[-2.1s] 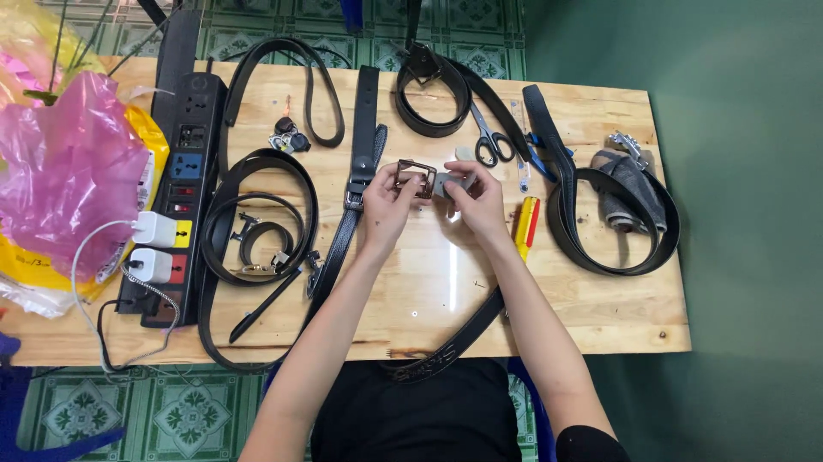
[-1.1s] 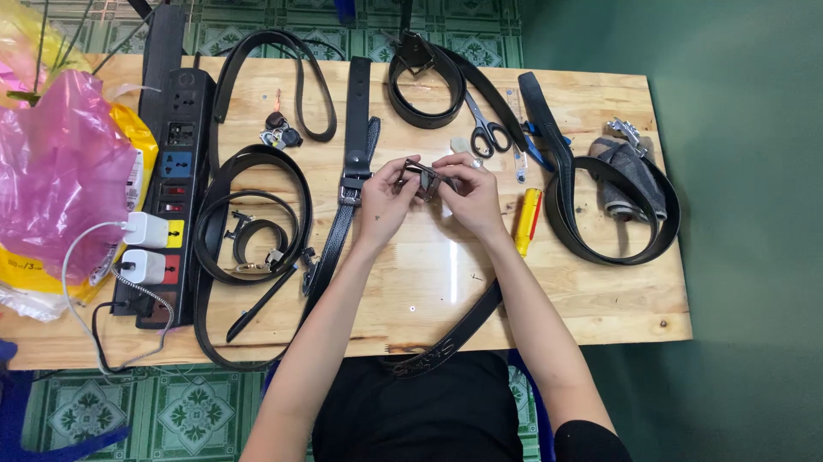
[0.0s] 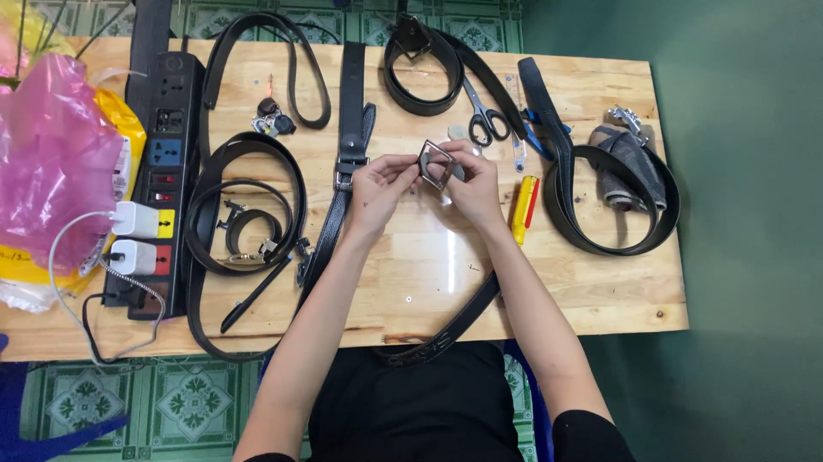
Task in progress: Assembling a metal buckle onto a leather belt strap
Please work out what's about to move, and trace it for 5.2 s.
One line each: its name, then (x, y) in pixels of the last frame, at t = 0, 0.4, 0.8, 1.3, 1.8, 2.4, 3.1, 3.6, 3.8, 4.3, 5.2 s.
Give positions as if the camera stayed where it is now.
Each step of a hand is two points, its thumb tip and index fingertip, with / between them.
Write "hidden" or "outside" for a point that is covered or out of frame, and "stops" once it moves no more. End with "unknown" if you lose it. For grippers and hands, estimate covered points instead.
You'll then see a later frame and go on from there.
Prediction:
metal belt buckle: (435, 164) (428, 169) (409, 167) (411, 175) (412, 177) (415, 172) (430, 166) (419, 167) (415, 161) (410, 165) (424, 168)
short leather buckle tab: (444, 168) (444, 169) (442, 167) (439, 174) (442, 172) (427, 170) (434, 166) (424, 167) (420, 165) (415, 166) (410, 168)

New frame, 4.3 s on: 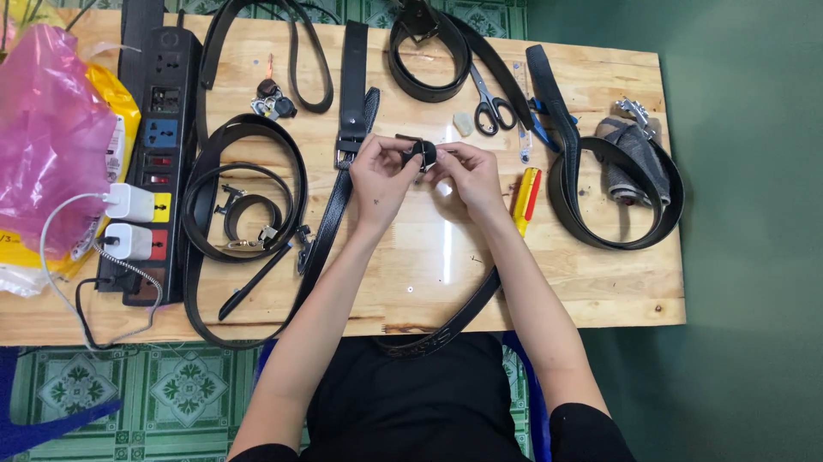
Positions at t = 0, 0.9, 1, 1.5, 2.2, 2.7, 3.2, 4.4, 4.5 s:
metal belt buckle: (417, 151) (431, 154) (434, 155) (441, 148) (434, 138) (447, 122) (448, 143) (440, 149) (438, 155)
short leather buckle tab: (422, 153) (416, 155) (416, 154) (422, 153) (427, 146) (426, 125) (428, 143) (421, 159) (423, 161)
left hand: (419, 157)/(411, 144) (417, 154)/(414, 136) (418, 152)/(414, 135) (427, 154)/(422, 139) (432, 145)/(440, 138) (416, 128)/(420, 121) (413, 145)/(417, 134) (428, 165)/(431, 143) (439, 168)/(437, 146)
right hand: (436, 153)/(429, 148) (444, 152)/(439, 142) (447, 154)/(439, 143) (449, 150)/(454, 132) (440, 142)/(440, 132) (465, 132)/(467, 121) (452, 147)/(456, 119) (447, 154)/(459, 133) (443, 156)/(452, 134)

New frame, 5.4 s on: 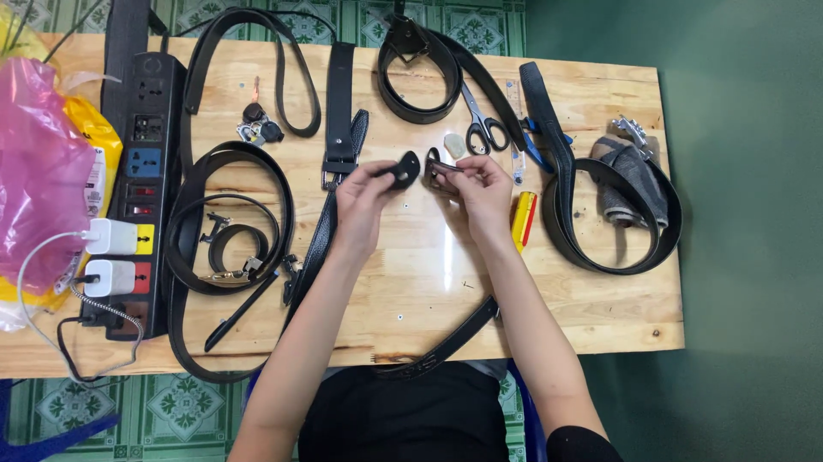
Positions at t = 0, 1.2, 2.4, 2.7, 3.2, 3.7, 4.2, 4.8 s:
metal belt buckle: (444, 176) (438, 191) (426, 205) (423, 201) (426, 200) (425, 191) (421, 184) (416, 180)
short leather buckle tab: (403, 171) (399, 176) (416, 195) (415, 190) (413, 195) (413, 193) (410, 181) (410, 177)
left hand: (392, 175)/(393, 163) (410, 181)/(405, 167) (422, 209)/(422, 179) (422, 203)/(420, 176) (427, 198)/(428, 182) (415, 199)/(424, 175) (418, 184)/(420, 160) (409, 182)/(409, 148)
right hand: (444, 175)/(454, 165) (441, 178)/(455, 164) (420, 202)/(435, 192) (414, 202)/(427, 192) (423, 191)/(434, 181) (421, 182)/(433, 174) (417, 178)/(427, 168) (416, 174)/(428, 160)

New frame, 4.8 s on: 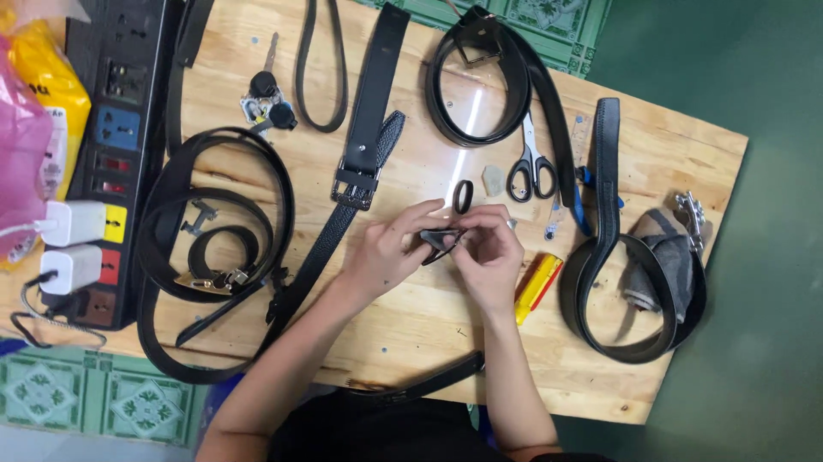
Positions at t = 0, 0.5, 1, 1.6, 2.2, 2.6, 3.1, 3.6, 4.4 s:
metal belt buckle: (441, 244) (452, 247) (451, 253) (446, 268) (465, 251) (453, 239) (445, 251) (451, 248) (426, 253)
short leather buckle tab: (436, 239) (443, 233) (445, 236) (436, 260) (443, 242) (443, 233) (448, 227) (455, 229) (435, 224)
left hand: (433, 241)/(444, 212) (450, 244)/(453, 224) (441, 249)/(450, 227) (428, 260)/(451, 241) (438, 248)/(456, 220) (432, 239)/(451, 214) (445, 245)/(450, 223) (440, 257)/(450, 211) (439, 236)/(432, 219)
right hand: (443, 234)/(462, 222) (460, 238)/(469, 219) (474, 243)/(470, 224) (469, 254)/(472, 246) (480, 249)/(488, 245) (458, 234)/(458, 237) (470, 239)/(473, 220) (462, 241)/(477, 236) (444, 250)/(464, 221)

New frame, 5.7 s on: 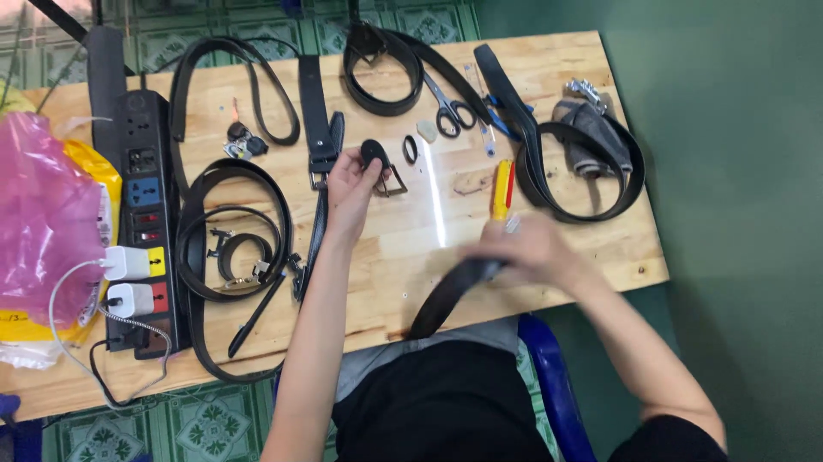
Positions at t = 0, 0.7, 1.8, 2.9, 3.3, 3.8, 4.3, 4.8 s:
metal belt buckle: (388, 181) (389, 170) (387, 143) (394, 143) (396, 143) (407, 159) (424, 173) (422, 184)
short leather buckle tab: (374, 157) (375, 148) (379, 125) (390, 126) (393, 126) (400, 133) (430, 153) (418, 170)
black leather strap with lettering: (450, 290) (486, 154) (493, 223) (490, 222) (490, 220) (485, 205) (481, 196) (481, 196)
left hand: (377, 160)/(372, 153) (379, 156)/(373, 147) (388, 132)/(372, 117) (399, 132)/(383, 118) (399, 135)/(379, 114) (401, 142)/(386, 123) (417, 151)/(424, 146) (423, 162)/(416, 141)
right hand: (486, 281)/(461, 250) outside (462, 121)/(458, 116) (453, 122)/(453, 118) (454, 123)/(457, 120) (443, 119)/(442, 120) (441, 144)/(443, 136) (430, 160)/(429, 145)

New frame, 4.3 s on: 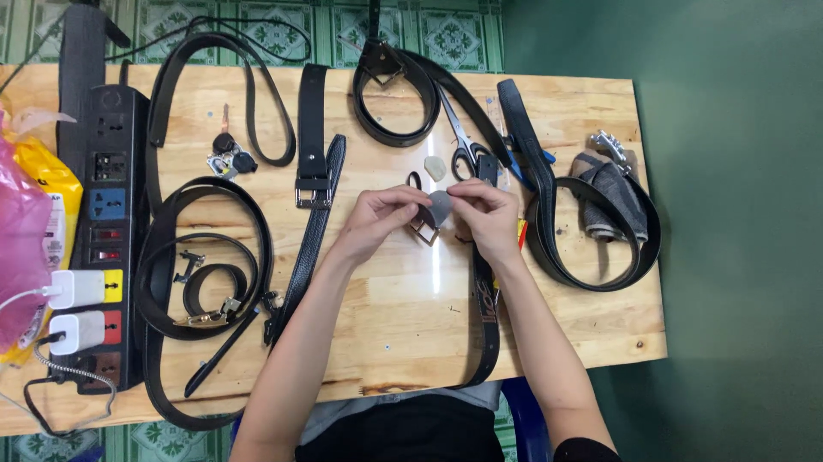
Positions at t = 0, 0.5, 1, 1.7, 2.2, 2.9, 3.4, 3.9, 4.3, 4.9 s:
metal belt buckle: (424, 230) (421, 241) (354, 198) (402, 208) (406, 214) (412, 222) (409, 221) (407, 222) (407, 225) (416, 217)
short leather buckle tab: (435, 209) (419, 224) (362, 193) (381, 181) (389, 188) (401, 198) (399, 195) (397, 199) (401, 202) (412, 209)
black leather strap with lettering: (485, 285) (485, 285) (485, 285) (485, 285) (467, 280) (442, 285) stops
yellow and red screwdriver: (521, 235) (521, 235) (521, 235) (521, 235) (514, 255) stops
left hand: (420, 208)/(429, 202) (425, 217)/(421, 191) (356, 171)/(353, 153) (384, 174)/(381, 160) (394, 182)/(389, 165) (406, 192)/(400, 173) (406, 194)/(400, 174) (405, 195)/(399, 174) (409, 198)/(403, 177) (417, 196)/(415, 184)
right hand: (448, 198)/(451, 190) (434, 215)/(435, 199) (441, 207)/(432, 210) (497, 297)/(494, 277) (481, 299)/(493, 286) (475, 281)/(472, 281) unknown

